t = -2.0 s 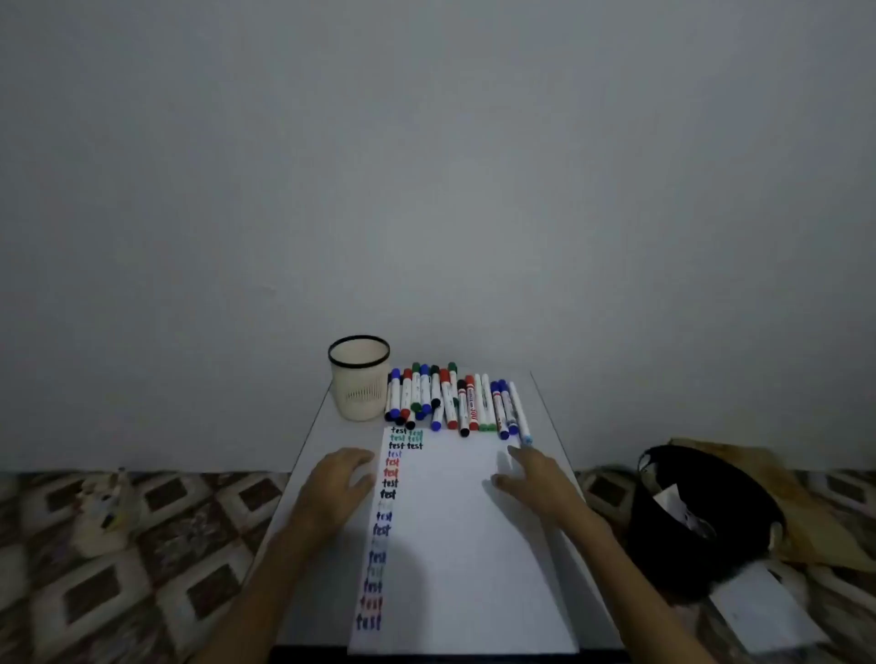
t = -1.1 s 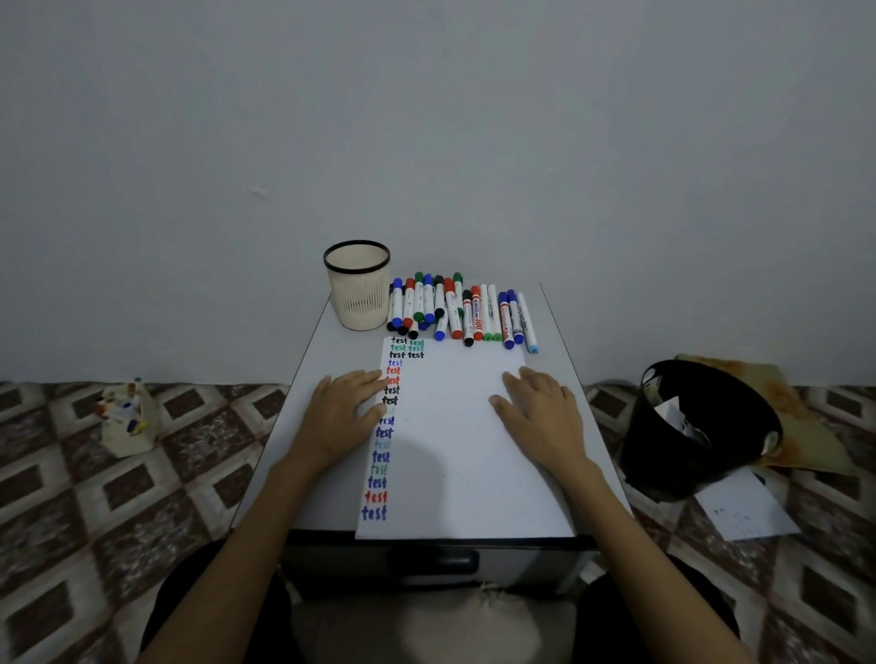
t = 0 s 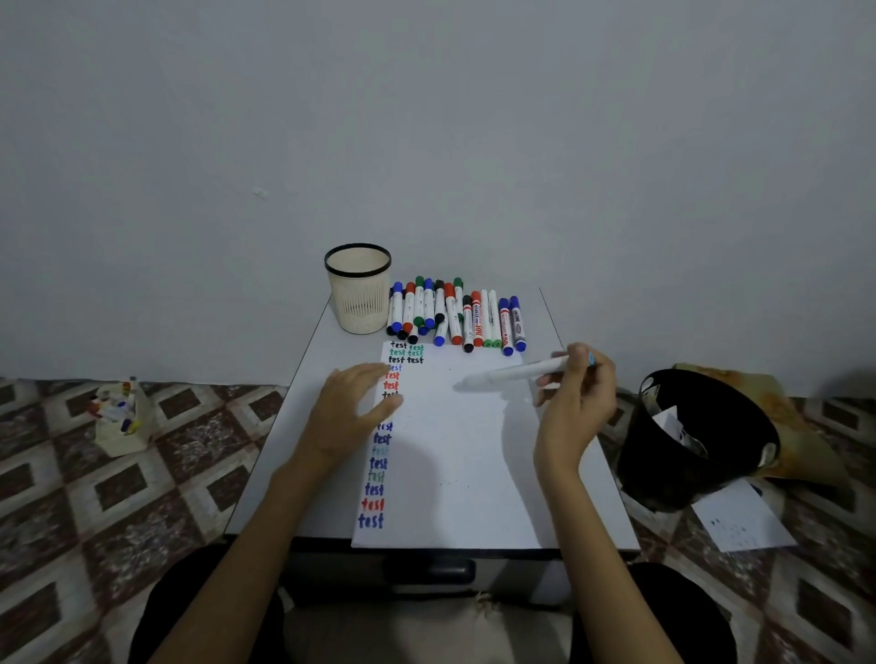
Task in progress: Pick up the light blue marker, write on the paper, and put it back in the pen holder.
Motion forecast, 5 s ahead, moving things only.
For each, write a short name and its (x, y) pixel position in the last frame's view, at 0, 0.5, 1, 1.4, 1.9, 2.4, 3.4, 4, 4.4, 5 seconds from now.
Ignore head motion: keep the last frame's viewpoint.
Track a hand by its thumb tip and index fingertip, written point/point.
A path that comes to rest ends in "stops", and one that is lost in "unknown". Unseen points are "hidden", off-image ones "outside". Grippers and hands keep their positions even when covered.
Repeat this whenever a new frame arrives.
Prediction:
white marker with light blue ends: (527, 371) (480, 386) (499, 366) (481, 353) (458, 324) stops
left hand: (400, 393)/(389, 362) (449, 402)/(453, 407) (414, 390)/(420, 382) (366, 392)/(370, 362) (364, 380)/(370, 364) (370, 384)/(373, 368) stops
right hand: (581, 348)/(570, 348) (466, 378)/(458, 384) (481, 355)/(480, 360) (439, 343)/(444, 340) (416, 338)/(428, 337) (412, 348)/(421, 343) (410, 350)/(418, 343) (413, 349)/(424, 342) (413, 348)/(425, 340) (418, 344)/(429, 339)

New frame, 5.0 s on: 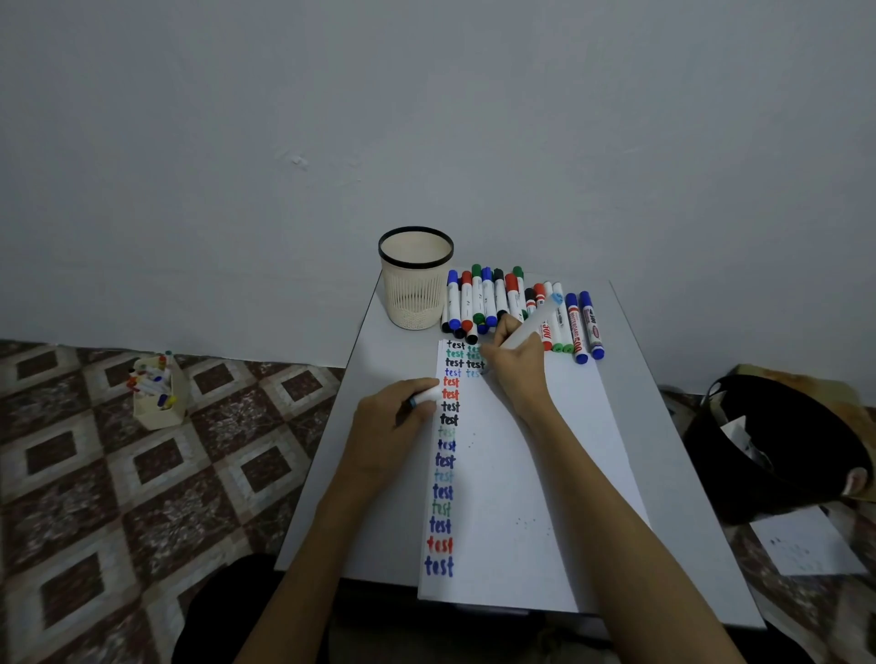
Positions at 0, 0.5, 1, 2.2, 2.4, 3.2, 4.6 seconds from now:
white marker with light blue ends: (526, 330) (543, 334) (525, 386) (478, 382) (471, 395) (438, 396) (446, 239)
left hand: (431, 398)/(433, 374) (432, 398)/(436, 374) (435, 409)/(437, 386) (419, 395)/(421, 376) (419, 400)/(420, 377) (409, 391)/(410, 368) (432, 396)/(432, 374)
right hand: (481, 347)/(496, 344) (501, 317)/(501, 317) (497, 358)/(514, 377) (486, 376)/(496, 365) (488, 391)/(494, 381) (453, 407)/(454, 387) (443, 223)/(467, 215)

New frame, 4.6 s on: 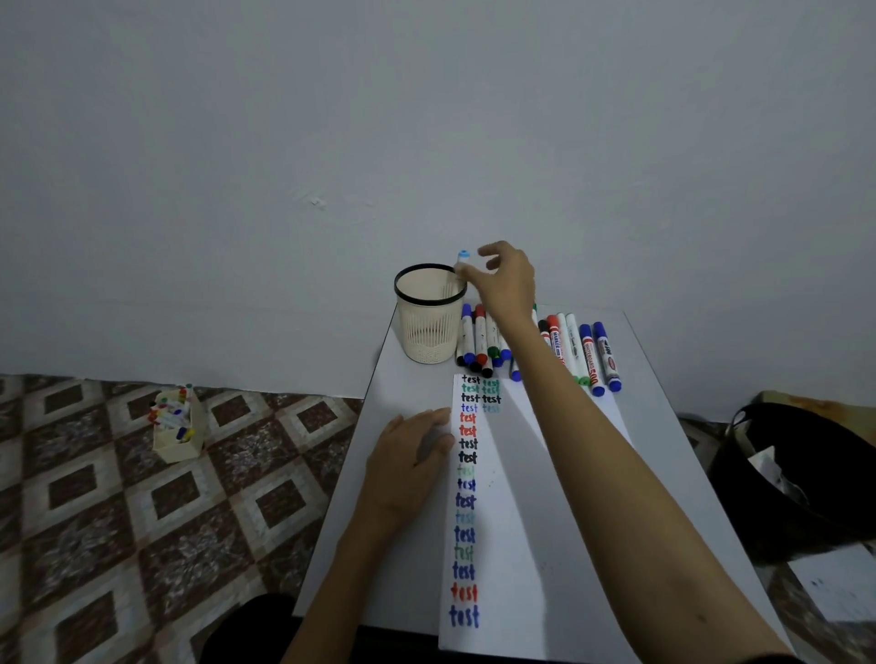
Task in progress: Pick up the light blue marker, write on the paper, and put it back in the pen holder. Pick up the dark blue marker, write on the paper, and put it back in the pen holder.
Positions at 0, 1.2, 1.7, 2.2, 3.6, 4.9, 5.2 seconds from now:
dark blue marker: (606, 356) (537, 399) (496, 418) (574, 410) (534, 372) stops
left hand: (449, 432)/(448, 409) (461, 429)/(438, 388) (467, 443)/(468, 440) (460, 440)/(457, 416) (452, 448)/(453, 429) stops
right hand: (457, 261)/(480, 252) (565, 373)/(555, 377) (469, 426)/(464, 428) (529, 387)/(538, 393) (495, 391)/(504, 384) (499, 393)/(511, 385) (503, 388)/(516, 383)

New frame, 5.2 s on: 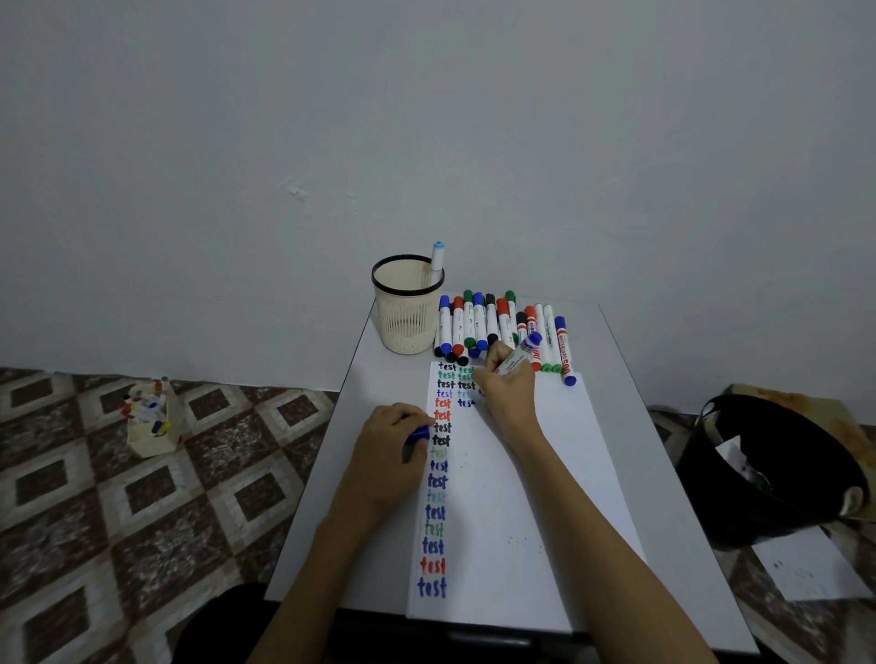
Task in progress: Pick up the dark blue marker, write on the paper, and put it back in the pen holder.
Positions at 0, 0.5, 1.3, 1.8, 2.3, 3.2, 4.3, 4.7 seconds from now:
dark blue marker: (515, 359) (514, 355) (501, 406) (457, 423) (454, 427) (444, 214) (433, 276) (433, 276)
left hand: (428, 436)/(427, 419) (427, 436)/(429, 418) (417, 421)/(421, 402) (418, 429)/(420, 411) (422, 429)/(425, 414) (421, 412)/(410, 384) stops
right hand: (478, 377)/(490, 372) (477, 379)/(490, 372) (494, 403)/(499, 398) (466, 423)/(464, 413) (463, 424)/(461, 417) (445, 201)/(464, 149) (475, 246)/(475, 232) (573, 352)/(580, 350)

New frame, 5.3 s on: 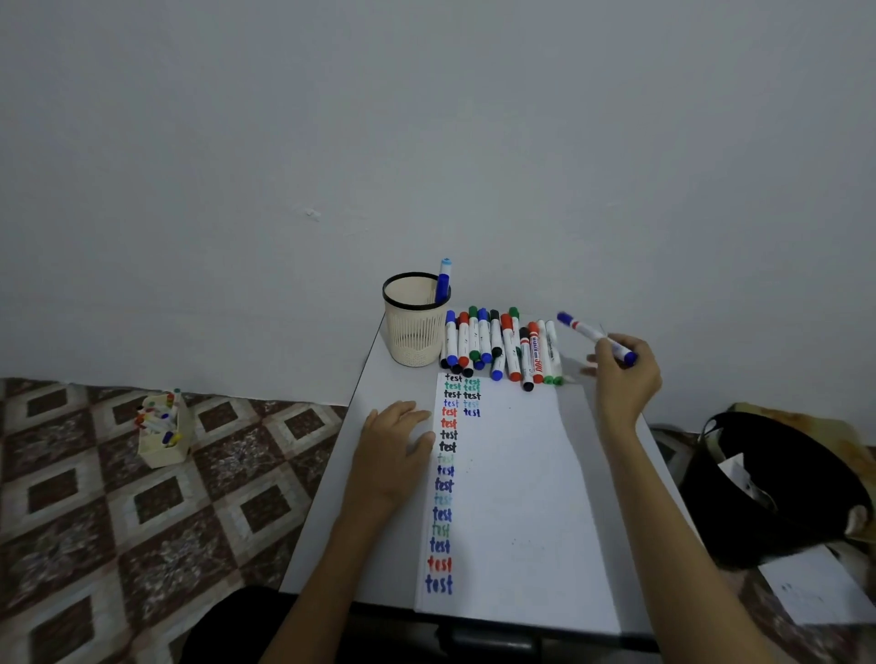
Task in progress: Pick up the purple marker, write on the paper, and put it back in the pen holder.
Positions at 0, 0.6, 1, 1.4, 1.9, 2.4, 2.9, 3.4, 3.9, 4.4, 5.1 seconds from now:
purple-blue marker with red label: (597, 338) (473, 419) (478, 419) (476, 420) (541, 408) (516, 377) (507, 381) (503, 382) (509, 378) (512, 378) (516, 377)
left hand: (429, 427)/(426, 407) (458, 426)/(446, 417) (447, 436)/(449, 428) (452, 435)/(452, 427) (439, 427)/(442, 404) (431, 437)/(441, 429) (426, 440)/(442, 435) stops
right hand: (602, 343)/(607, 338) (456, 408)/(461, 396) (453, 412)/(450, 425) (453, 412)/(448, 427) (506, 385)/(511, 392) (469, 387)/(487, 387) (468, 397)/(480, 395) (467, 397)/(476, 396) (473, 397)/(485, 396) (476, 394)/(491, 394) (483, 397)/(495, 394)

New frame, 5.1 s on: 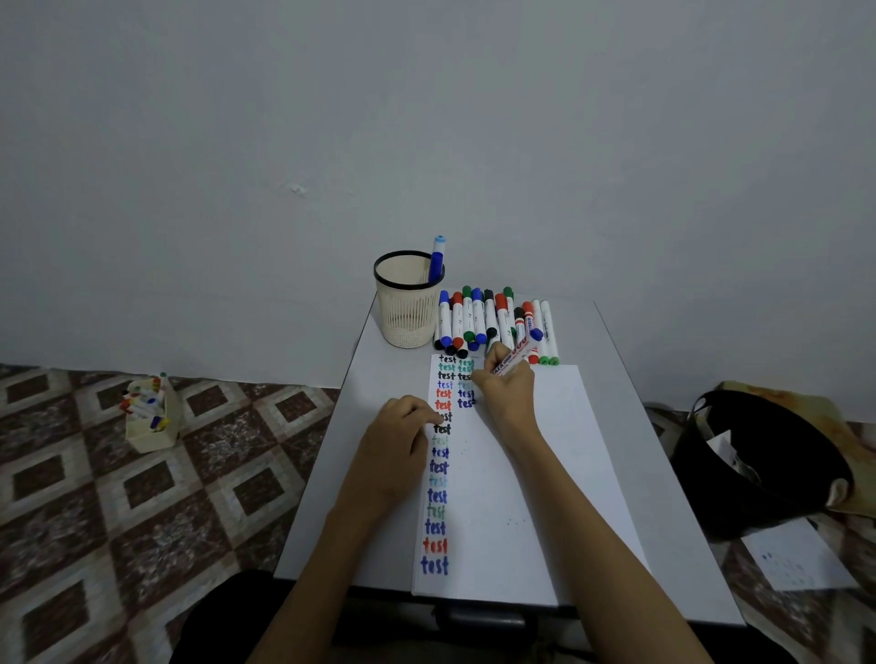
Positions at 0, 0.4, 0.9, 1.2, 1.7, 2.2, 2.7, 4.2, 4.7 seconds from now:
purple-blue marker with red label: (515, 357) (532, 357) (508, 397) (478, 404) (467, 405) (466, 410) (447, 354) (414, 264) (414, 264)
left hand: (426, 422)/(436, 419) (421, 414)/(434, 393) (413, 409)/(413, 390) (421, 414)/(424, 398) (420, 414)/(418, 396) (421, 415)/(418, 397) (424, 402)/(411, 375) (415, 407)/(417, 388) (418, 408)/(421, 391)
right hand: (479, 379)/(491, 375) (478, 355)/(501, 364) (490, 397)/(495, 392) (481, 400)/(485, 397) (479, 404)/(479, 396) (475, 403)/(476, 406) (429, 358)/(432, 347) (484, 225)/(480, 214) (550, 347)/(558, 354)

